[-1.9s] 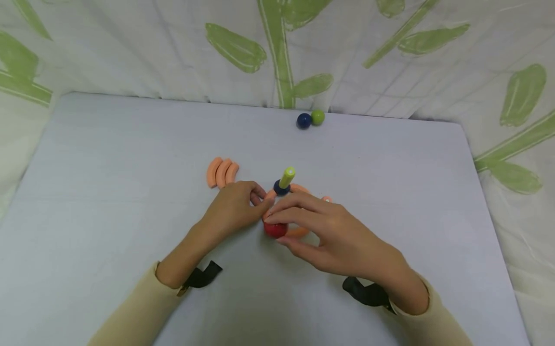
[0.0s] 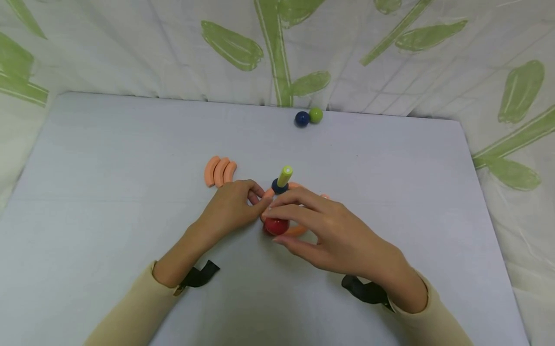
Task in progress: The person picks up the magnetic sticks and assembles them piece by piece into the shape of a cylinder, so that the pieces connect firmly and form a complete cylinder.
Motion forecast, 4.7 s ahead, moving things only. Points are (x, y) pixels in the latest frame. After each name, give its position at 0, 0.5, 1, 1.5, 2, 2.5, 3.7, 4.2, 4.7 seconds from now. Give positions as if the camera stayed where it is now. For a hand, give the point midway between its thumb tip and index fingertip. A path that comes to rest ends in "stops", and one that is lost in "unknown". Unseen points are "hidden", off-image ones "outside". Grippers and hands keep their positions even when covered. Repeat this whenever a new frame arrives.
right hand: (270, 231) (275, 230) (271, 228) (271, 229) (274, 226) (271, 231) (279, 215) (319, 134) (303, 117)

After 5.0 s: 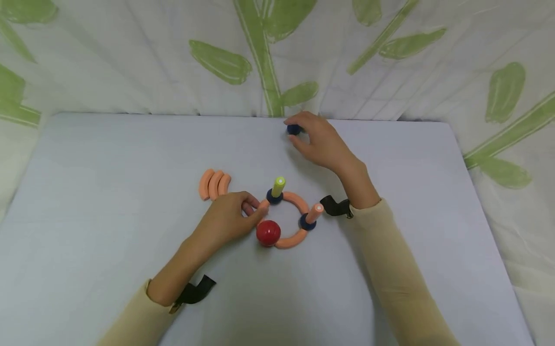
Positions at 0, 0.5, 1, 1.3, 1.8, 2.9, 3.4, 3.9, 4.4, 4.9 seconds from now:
blue magnetic ball: (294, 129) (295, 133) (294, 139) (293, 139) (292, 147) (281, 176) stops
right hand: (284, 130) (285, 134) (286, 139) (286, 141) (286, 152) (274, 185) (273, 183) (274, 183) (282, 174) (292, 165)

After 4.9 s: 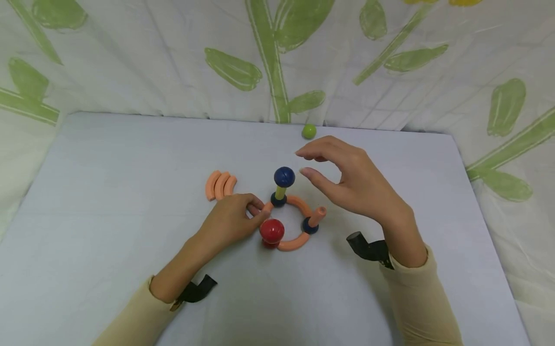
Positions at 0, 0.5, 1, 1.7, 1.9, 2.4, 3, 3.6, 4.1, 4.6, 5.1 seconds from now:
curved peach magnetic stick: (229, 186) (229, 186) (229, 186) (229, 186) (229, 186) (229, 186) (229, 186) (229, 188) (240, 195) (243, 201) (235, 199)
left hand: (263, 212) (263, 212) (263, 211) (262, 213) (262, 213) (262, 213) (256, 208) (229, 189) (240, 193) (242, 202) (240, 197)
right hand: (299, 168) (316, 178) (327, 209) (310, 231) stops

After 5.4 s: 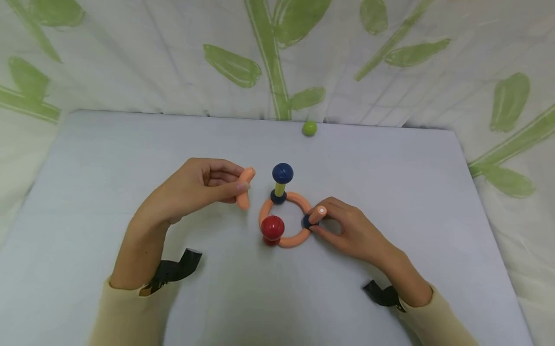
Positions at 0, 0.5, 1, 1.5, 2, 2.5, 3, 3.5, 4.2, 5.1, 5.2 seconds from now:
curved peach magnetic stick: (244, 187) (255, 194) (263, 197) stops
left hand: (243, 183) (252, 190) (261, 194) stops
right hand: (310, 229) (310, 229) (310, 228) (310, 229) (310, 229) (309, 229) (310, 228) (309, 228) (310, 229) (322, 169) (319, 160)

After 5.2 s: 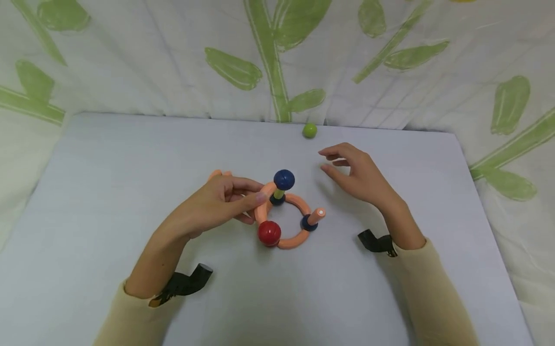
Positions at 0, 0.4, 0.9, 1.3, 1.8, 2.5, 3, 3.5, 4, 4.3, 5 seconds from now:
green magnetic ball: (310, 131) (310, 131) (309, 133) (309, 138) (310, 139) (306, 137) (317, 157) (327, 198) (323, 208) stops
left hand: (263, 197) (263, 198) (262, 197) (255, 191) (255, 191) (263, 206) stops
right hand: (319, 161) (310, 136) (303, 134) (305, 137) (304, 138) (300, 136) (312, 160) (322, 205) (319, 216) (320, 219) (320, 221)

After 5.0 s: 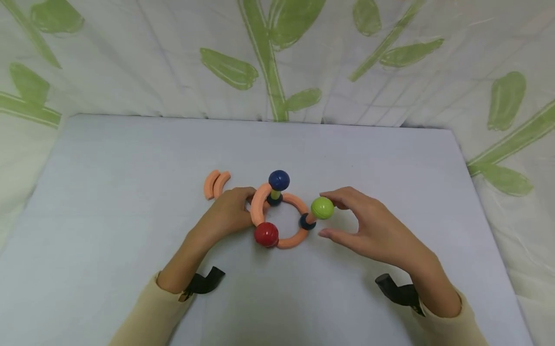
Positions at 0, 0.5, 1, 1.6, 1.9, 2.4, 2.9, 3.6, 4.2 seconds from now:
red magnetic ball: (266, 235) (266, 235) (269, 238) (284, 243) (292, 241) (306, 232) stops
blue magnetic ball: (278, 181) (278, 181) (273, 182) (263, 189) (260, 193) (261, 197) stops
green magnetic ball: (322, 209) (322, 209) (320, 204) (313, 190) (309, 183) (303, 174) stops
curved peach magnetic stick: (257, 202) (257, 202) (255, 208) (258, 222) (262, 227) (272, 228) stops
left hand: (261, 210) (260, 211) (256, 214) (248, 222) (251, 227) (256, 232) (231, 213) (218, 182) (225, 184)
right hand: (317, 220) (309, 227) (303, 224) (300, 212) (297, 206) (294, 197) stops

